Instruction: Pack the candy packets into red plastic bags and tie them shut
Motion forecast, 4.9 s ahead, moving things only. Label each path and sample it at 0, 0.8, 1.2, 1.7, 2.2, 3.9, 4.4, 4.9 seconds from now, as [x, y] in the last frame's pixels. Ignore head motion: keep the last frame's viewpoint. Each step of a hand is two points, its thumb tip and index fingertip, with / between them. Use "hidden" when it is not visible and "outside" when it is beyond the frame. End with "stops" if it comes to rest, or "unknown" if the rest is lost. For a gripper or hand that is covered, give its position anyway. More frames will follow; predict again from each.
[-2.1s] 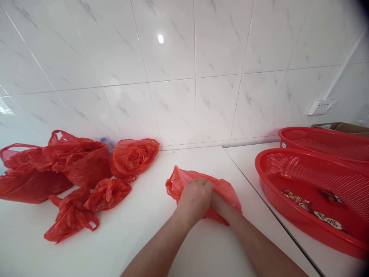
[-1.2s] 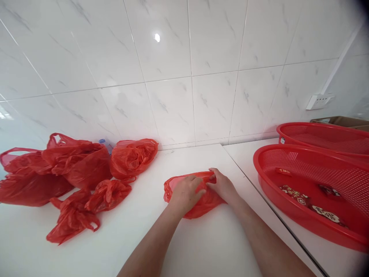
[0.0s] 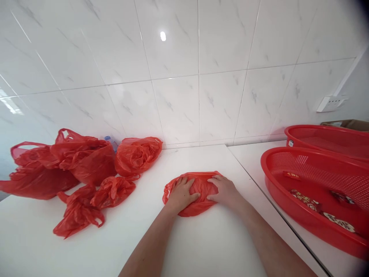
red plastic bag: [196, 192] [194, 188] [200, 189] [202, 188] [203, 189] [205, 191] stops
red perforated plastic basket: [323, 198] [323, 198] [323, 198] [323, 198] [323, 198] outside outside outside
bunch of candy packets: [318, 204] [318, 204] [318, 204] [318, 204] [318, 204] [319, 230] [308, 226] [319, 214]
left hand: [199, 195]/[194, 179] [207, 196]/[206, 204] [218, 219]/[213, 224] [200, 194]/[195, 189] [203, 199]/[196, 189] [281, 250]/[289, 224] [295, 255]/[291, 212] [287, 245]/[286, 204]
right hand: [209, 198]/[208, 181] [211, 183]/[207, 179] [206, 195]/[206, 183] [208, 191]/[208, 183] [230, 213]/[223, 195] [326, 238]/[326, 219] [315, 236]/[300, 225] unknown

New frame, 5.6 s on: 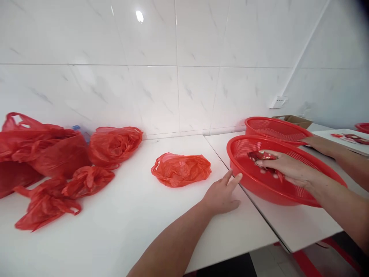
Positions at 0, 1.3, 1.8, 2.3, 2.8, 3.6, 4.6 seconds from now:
red perforated plastic basket: [280, 171] [270, 131] stops
bunch of candy packets: [264, 158] [177, 165] [177, 165] [180, 165] [181, 164] [180, 169] [178, 168]
left hand: [237, 203]/[238, 172] [163, 170]/[153, 160] [163, 169]/[161, 158] [168, 169]/[172, 164] [168, 171]/[177, 163] [183, 181]/[177, 162] [162, 171]/[158, 162]
right hand: [255, 162]/[252, 164] [196, 167]/[195, 160] [199, 167]/[194, 162] [187, 176]/[188, 172] [190, 171]/[191, 172] [196, 165]/[194, 162] [186, 173]/[184, 168]

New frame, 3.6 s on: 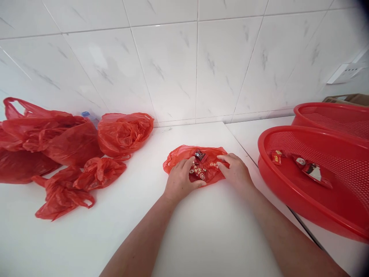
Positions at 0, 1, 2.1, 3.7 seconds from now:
red plastic bag: [196, 165] [199, 168] [199, 166] [204, 175]
left hand: [203, 182]/[197, 158] [178, 166]/[173, 156] [166, 158]/[168, 161] [186, 178]/[181, 155]
right hand: [220, 163]/[217, 158] [208, 173]/[206, 167] [228, 156]/[243, 138] [226, 166]/[224, 153]

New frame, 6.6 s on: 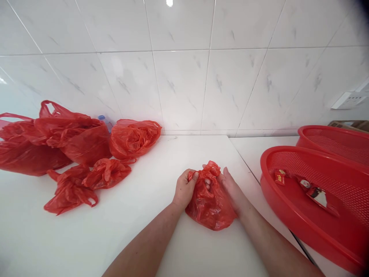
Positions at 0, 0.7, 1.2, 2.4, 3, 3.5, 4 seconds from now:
red plastic bag: [210, 199] [208, 203] [210, 203] [210, 190] [210, 177] [200, 183] [157, 171]
left hand: [199, 174]/[201, 177] [201, 176]/[203, 177] [202, 184]/[203, 180] [193, 171]/[197, 166] [180, 168]/[179, 161] [214, 197]/[206, 167] [159, 162]/[153, 166]
right hand: [222, 167]/[207, 173] [205, 184]/[202, 175] [209, 189]/[204, 179] [225, 171]/[226, 168] [236, 169]/[236, 167] [209, 184]/[205, 179] [213, 175]/[212, 174]

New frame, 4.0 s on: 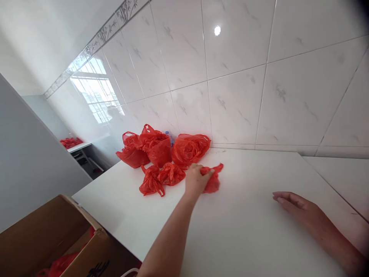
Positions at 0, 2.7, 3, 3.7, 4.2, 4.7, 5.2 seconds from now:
right hand: [278, 199]/[275, 197] [276, 205]/[271, 201] [279, 204]/[271, 200] [278, 204]/[270, 199] [275, 205]/[269, 202] [272, 204]/[267, 203] [270, 203]/[266, 204]

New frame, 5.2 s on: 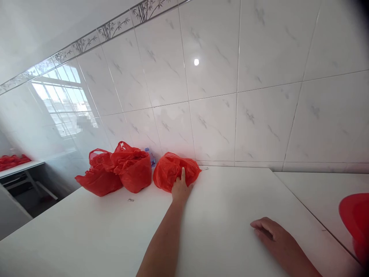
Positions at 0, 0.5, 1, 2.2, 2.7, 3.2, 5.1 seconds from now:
red bag stuffed with plastic bags: [175, 172] [186, 168] [191, 174] [196, 184] [185, 175] [177, 170] [177, 170]
red plastic bag: hidden hidden hidden hidden [230, 194] [224, 200] [230, 197]
left hand: [192, 183]/[183, 169] [187, 183]/[186, 173] [200, 192]/[198, 176] [197, 197]/[194, 200] [201, 197]/[200, 188] [218, 202]/[218, 197] [188, 190]/[185, 188]

